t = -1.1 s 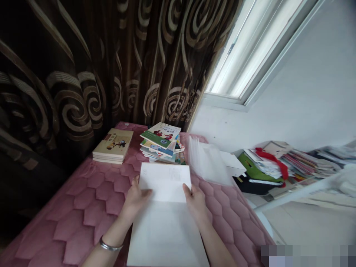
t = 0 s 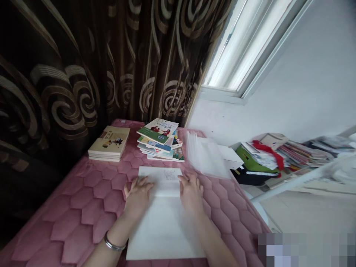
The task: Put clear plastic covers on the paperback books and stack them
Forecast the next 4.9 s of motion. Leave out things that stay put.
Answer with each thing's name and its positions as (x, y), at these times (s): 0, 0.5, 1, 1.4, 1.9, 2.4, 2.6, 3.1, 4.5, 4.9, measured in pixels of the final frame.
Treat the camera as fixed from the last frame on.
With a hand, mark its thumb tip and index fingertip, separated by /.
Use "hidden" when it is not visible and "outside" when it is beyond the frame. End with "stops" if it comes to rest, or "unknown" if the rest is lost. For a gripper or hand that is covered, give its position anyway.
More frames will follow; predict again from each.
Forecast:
left hand: (145, 189)/(154, 185) (145, 189)/(154, 186) (146, 189)/(154, 185) (146, 187)/(151, 180) (157, 179)/(156, 168) (155, 181)/(156, 169) (154, 181)/(157, 170) (153, 177)/(152, 166) (139, 184)/(138, 176) (141, 188)/(140, 184)
right hand: (182, 184)/(177, 178) (178, 190)/(166, 191) (164, 195)/(161, 182) (162, 195)/(160, 184) (162, 195)/(160, 183) (153, 184)/(155, 170) (149, 176)/(152, 167) (163, 175)/(168, 167) (165, 175)/(174, 168) (157, 174)/(166, 167)

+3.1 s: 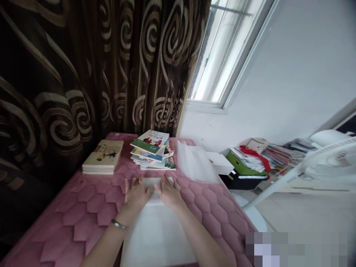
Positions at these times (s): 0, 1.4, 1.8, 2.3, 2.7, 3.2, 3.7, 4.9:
left hand: (147, 188)/(145, 176) (133, 195)/(132, 187) (135, 198)/(134, 195) (134, 198)/(134, 196) (133, 199)/(133, 196) (134, 198)/(134, 194) (134, 198)/(134, 194) (174, 198)/(170, 190)
right hand: (156, 185)/(161, 177) (158, 185)/(166, 177) (150, 184)/(159, 177) (132, 176)/(140, 175) (133, 185)/(138, 183) (167, 187)/(169, 189) (173, 181)/(173, 179) (171, 177)/(176, 180)

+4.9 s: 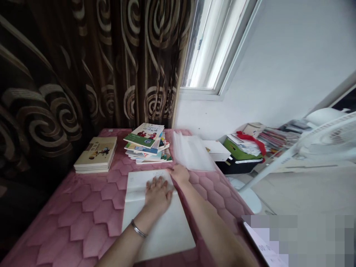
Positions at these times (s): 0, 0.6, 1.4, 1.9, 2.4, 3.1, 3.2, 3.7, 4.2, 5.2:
left hand: (170, 190)/(167, 182) (143, 183)/(141, 172) (140, 182)/(137, 172) (131, 182)/(129, 172) (132, 183)/(131, 172) (133, 183)/(131, 173) (133, 182)/(131, 173) (133, 183)/(134, 171) unknown
right hand: (167, 170)/(172, 171) (168, 167)/(173, 169) (165, 177)/(167, 170) (166, 179)/(167, 171) (141, 182)/(143, 172) (161, 178)/(164, 170) (164, 180)/(167, 172) (172, 184)/(171, 179) (171, 183)/(174, 175) (179, 221)/(184, 227)

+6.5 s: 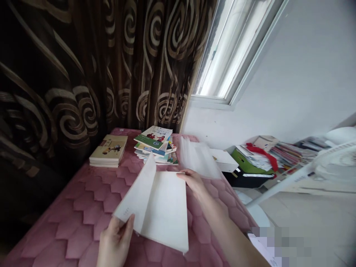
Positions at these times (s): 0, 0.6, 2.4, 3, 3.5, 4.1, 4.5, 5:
left hand: (133, 220)/(129, 216) (140, 218)/(139, 208) (171, 196)/(166, 179) (154, 191)/(152, 178) (142, 183)/(141, 178) (140, 181)/(142, 174) (162, 201)/(162, 185) (160, 190)/(158, 176)
right hand: (177, 174)/(178, 174) (167, 178)/(164, 174) (175, 176)/(169, 180) (174, 185)/(170, 179) (175, 188)/(170, 179) (172, 186)/(168, 176) stops

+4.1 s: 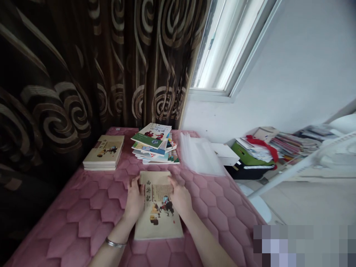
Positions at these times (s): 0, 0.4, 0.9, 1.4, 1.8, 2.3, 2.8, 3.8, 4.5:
beige illustrated paperback book: (157, 203) (158, 203) (158, 203) (157, 203) (157, 204) (157, 203) (157, 203) (157, 202) (156, 191)
left hand: (140, 185)/(141, 177) (165, 206)/(164, 187) (161, 193)/(158, 178) (150, 185)/(147, 172) (149, 186)/(147, 172) (149, 185)/(147, 172) (150, 219)/(154, 198) (145, 197)/(144, 195) (144, 183)/(144, 184)
right hand: (174, 187)/(169, 177) (173, 186)/(168, 178) (173, 188)/(168, 179) (173, 186)/(168, 179) (162, 187)/(158, 177) (160, 187)/(166, 175) (164, 187)/(167, 177) (175, 213)/(170, 200) (172, 191)/(168, 194)

